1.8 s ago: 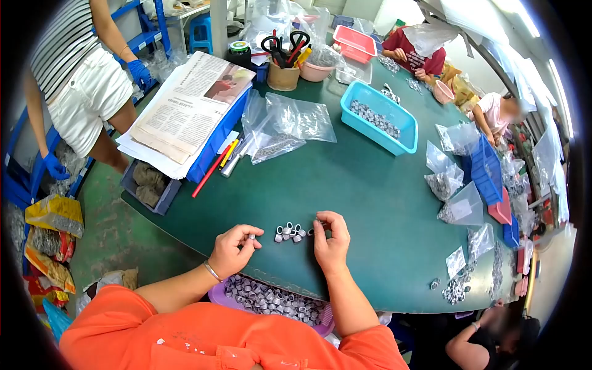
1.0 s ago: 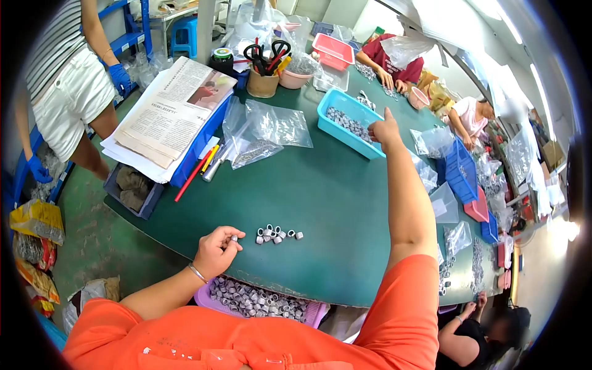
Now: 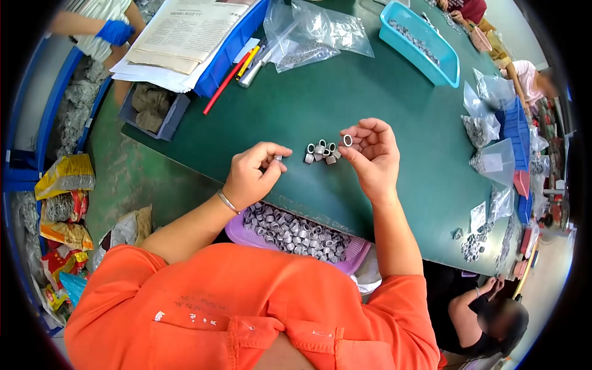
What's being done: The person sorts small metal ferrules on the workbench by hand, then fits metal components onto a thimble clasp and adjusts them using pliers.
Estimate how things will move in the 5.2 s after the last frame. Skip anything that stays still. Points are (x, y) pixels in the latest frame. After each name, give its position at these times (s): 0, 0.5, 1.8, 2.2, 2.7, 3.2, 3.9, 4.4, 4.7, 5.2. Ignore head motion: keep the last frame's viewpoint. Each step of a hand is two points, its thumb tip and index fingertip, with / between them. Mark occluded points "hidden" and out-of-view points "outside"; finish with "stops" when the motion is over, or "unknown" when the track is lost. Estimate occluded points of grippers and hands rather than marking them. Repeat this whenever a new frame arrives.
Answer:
small metal ferrule: (347, 141) (340, 185) stops
small metal ferrule: (357, 157) (357, 157) (363, 182) (351, 190) stops
right hand: (344, 147)/(359, 123) (344, 187)/(346, 178) (369, 183)/(362, 175) (352, 160)/(353, 147) (348, 173)/(354, 164) (306, 168)/(305, 148) (317, 145)/(325, 138) (286, 153)/(279, 142) (377, 25)/(379, 30) (402, 44)/(410, 42)

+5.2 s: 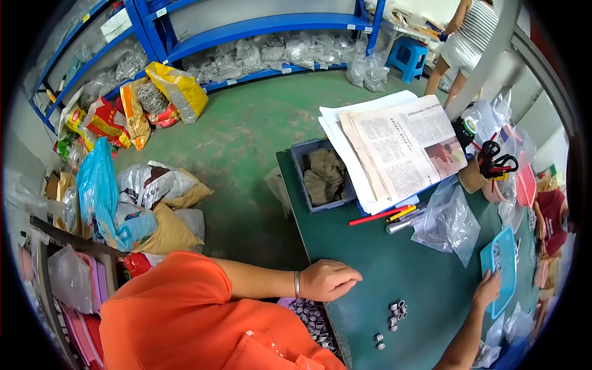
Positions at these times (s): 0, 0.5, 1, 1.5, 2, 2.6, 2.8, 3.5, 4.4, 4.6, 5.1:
clear bag of small metal parts: (507, 183) (507, 183) (505, 179) (516, 198) (525, 185) (511, 192) (514, 195) (514, 195) (514, 195) (514, 195) hidden
right hand: (489, 267)/(495, 268) (503, 229)/(512, 217) (510, 185)/(510, 186) (521, 213)/(522, 213) (532, 202)/(533, 204) (504, 222)/(503, 218) (491, 207)/(493, 197) (482, 225)/(486, 213) (409, 359)/(416, 352) outside outside

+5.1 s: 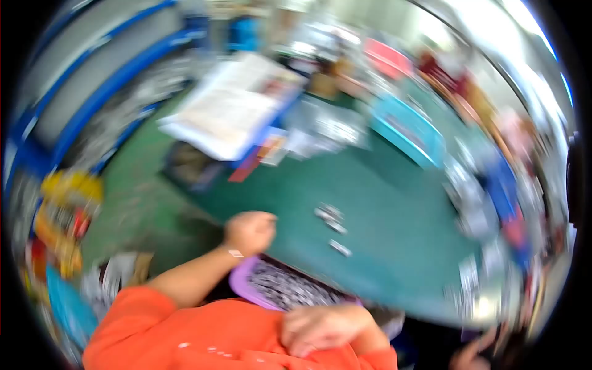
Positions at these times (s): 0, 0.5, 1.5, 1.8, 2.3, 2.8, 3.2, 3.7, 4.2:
left hand: (269, 222)/(271, 218) (275, 221)/(273, 218) (282, 220)/(280, 217) (278, 223)/(274, 221) (271, 222)/(269, 222) stops
right hand: (301, 359)/(297, 352) (265, 349)/(265, 346) (226, 339)/(218, 331) (224, 346)/(219, 345) outside outside outside outside outside

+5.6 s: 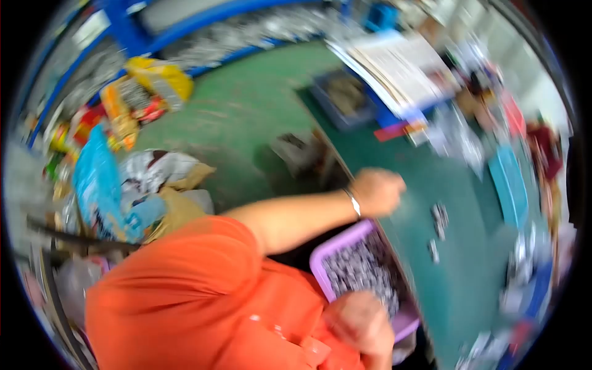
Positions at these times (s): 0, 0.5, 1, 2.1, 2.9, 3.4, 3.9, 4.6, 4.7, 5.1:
small metal ferrule: (435, 257) (435, 257) (432, 269) (432, 282) (431, 281) (446, 261) hidden hidden hidden hidden
bunch of metal ferrules: (440, 220) (440, 220) (440, 220) (440, 220) (440, 220) (440, 220) (440, 220) (438, 253) (438, 252) (444, 251)
left hand: (395, 193)/(397, 191) (430, 233)/(450, 201) (427, 245)/(441, 231) (420, 245)/(428, 241) outside (431, 366)/outside (444, 353)/outside (445, 340)/(427, 361) (446, 339)/(427, 361) (453, 331)/(429, 345)
right hand: (341, 316)/(339, 310) (434, 275)/(451, 263) (430, 274)/(439, 269) (433, 285)/(438, 279) (434, 284)/(437, 276) (451, 263)/(453, 256) (525, 206)/(526, 206) (433, 264)/(444, 247) (433, 266)/(446, 250) (445, 273)/(458, 263)

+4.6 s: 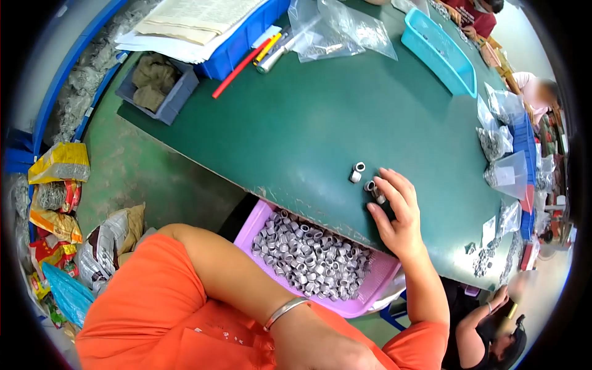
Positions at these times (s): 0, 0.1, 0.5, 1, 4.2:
left hand: outside outside outside (342, 254)/(334, 257) unknown
right hand: (375, 204)/(379, 180) (377, 207)/(383, 183) (399, 206)/(410, 189) (383, 206)/(392, 197) unknown

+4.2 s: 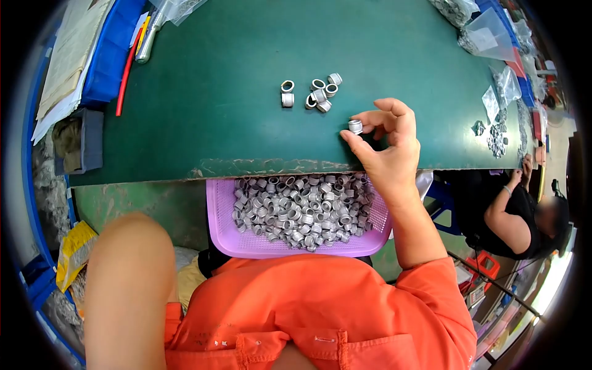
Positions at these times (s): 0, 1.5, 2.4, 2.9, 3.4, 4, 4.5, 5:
small metal ferrule: hidden (277, 128) (267, 130) (252, 123) stops
small metal ferrule: hidden (312, 102) (336, 128) (341, 134) (349, 131) (325, 164) stops
small metal ferrule: hidden hidden (340, 107) (340, 107) (340, 107) (339, 107) (350, 128) (353, 131)

